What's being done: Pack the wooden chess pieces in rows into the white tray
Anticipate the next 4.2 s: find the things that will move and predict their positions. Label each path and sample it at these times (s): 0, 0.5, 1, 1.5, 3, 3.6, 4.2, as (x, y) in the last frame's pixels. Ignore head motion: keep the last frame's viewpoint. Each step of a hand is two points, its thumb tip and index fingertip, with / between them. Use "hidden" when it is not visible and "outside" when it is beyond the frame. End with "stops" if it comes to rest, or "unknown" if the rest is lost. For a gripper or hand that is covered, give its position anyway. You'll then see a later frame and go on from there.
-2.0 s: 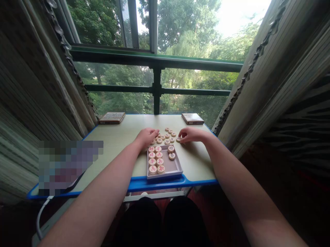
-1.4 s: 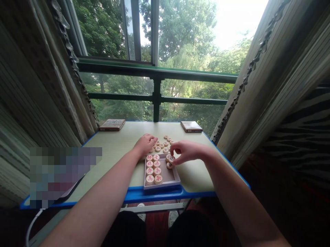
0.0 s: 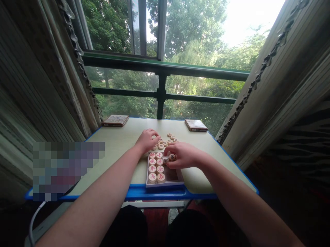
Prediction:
left hand: (160, 136)/(159, 137) (158, 135)/(158, 137) (157, 136)/(157, 138) (156, 137)/(157, 138) (154, 135)/(155, 136) (154, 135)/(154, 136) (152, 138)/(154, 136)
right hand: (169, 164)/(165, 157) (167, 165)/(165, 158) (170, 161)/(166, 157) (176, 157)/(170, 154) (176, 155)/(171, 155) stops

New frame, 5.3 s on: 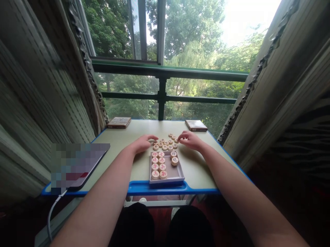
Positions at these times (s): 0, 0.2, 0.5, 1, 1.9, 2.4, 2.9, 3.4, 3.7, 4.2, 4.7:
round wooden chess piece with black character: hidden hidden hidden hidden (175, 141) (172, 135) (172, 137) (177, 156) (175, 171) stops
left hand: (149, 146)/(158, 140) (153, 144)/(161, 139) (155, 145)/(162, 143) (155, 145)/(163, 143) (158, 137)/(159, 138) (172, 137)/(171, 138) (171, 138)/(171, 141) (162, 134)/(165, 137) (164, 140)/(163, 141) (150, 142)/(151, 144) (149, 142)/(150, 145)
right hand: (180, 140)/(177, 140) (178, 145)/(173, 143) (177, 145)/(173, 144) (177, 145)/(171, 144) (174, 143)/(176, 142) (172, 139)/(172, 135) (172, 141)/(171, 136) (176, 160)/(175, 154) (176, 175)/(174, 170) stops

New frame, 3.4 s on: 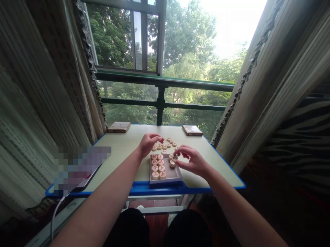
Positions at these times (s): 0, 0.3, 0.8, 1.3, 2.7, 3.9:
round wooden chess piece with black character: (175, 157) (173, 169) stops
left hand: (161, 137)/(164, 140) (163, 143)/(162, 144) (150, 145)/(151, 147) (150, 145)/(150, 148) (149, 146)/(150, 148) (133, 144)/(130, 151)
right hand: (175, 160)/(173, 156) (174, 175)/(173, 170) (173, 173)/(173, 172) (173, 173)/(173, 171) (176, 173)/(172, 175) (175, 178)/(172, 176)

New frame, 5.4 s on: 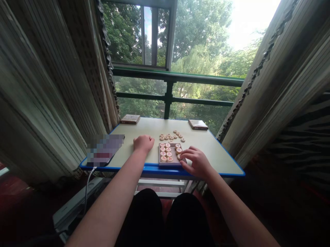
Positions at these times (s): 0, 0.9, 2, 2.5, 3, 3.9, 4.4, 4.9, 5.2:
left hand: (152, 138)/(151, 143) (154, 136)/(154, 137) (169, 134)/(168, 134) (170, 136)/(168, 136) (170, 135)/(169, 135) (164, 139)/(169, 135) (163, 136)/(167, 132) (162, 135)/(165, 134) (163, 134)/(164, 135)
right hand: (181, 161)/(180, 161) (186, 132)/(183, 132) (179, 135)/(176, 134) (178, 136)/(175, 136) (180, 135)/(179, 134) (186, 141)/(183, 138) (178, 139)/(177, 138) stops

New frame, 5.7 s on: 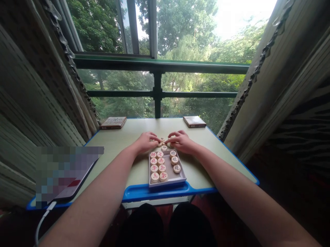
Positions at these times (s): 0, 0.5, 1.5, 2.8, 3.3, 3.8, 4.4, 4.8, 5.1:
round wooden chess piece with black character: hidden (170, 139) (168, 137) (177, 169) stops
left hand: (159, 143)/(161, 142) (165, 139)/(164, 139) (169, 135)/(169, 133) (159, 131)/(159, 134) (160, 133)/(160, 136) (160, 136)/(160, 138) (164, 138)/(164, 139) (168, 143)/(168, 144) (169, 144)/(169, 143)
right hand: (171, 144)/(166, 144) (175, 138)/(169, 139) (172, 139)/(170, 136) (177, 171)/(179, 166) (178, 170)/(179, 166) (177, 171)/(179, 167) (186, 141)/(181, 141) (185, 144)/(184, 143) (184, 143)/(183, 140)

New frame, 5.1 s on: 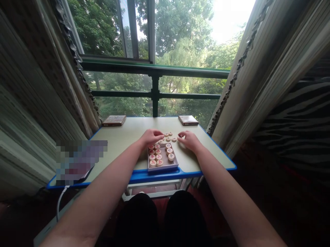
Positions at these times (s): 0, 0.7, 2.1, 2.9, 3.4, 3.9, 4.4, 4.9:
round wooden chess piece with black character: (179, 139) (172, 160) (173, 161) stops
left hand: (165, 137)/(165, 137) (151, 132)/(152, 133) (140, 136)/(143, 138) (168, 155)/(169, 156) (169, 156)/(170, 157) (151, 136)/(157, 134) (163, 131)/(167, 132) (166, 130)/(167, 135)
right hand: (178, 138)/(177, 135) (171, 163)/(173, 159) (172, 162)/(170, 160) (173, 161)/(170, 161) (173, 161)/(170, 162) (172, 140)/(169, 141) (170, 133)/(169, 132) (170, 133)/(169, 133)

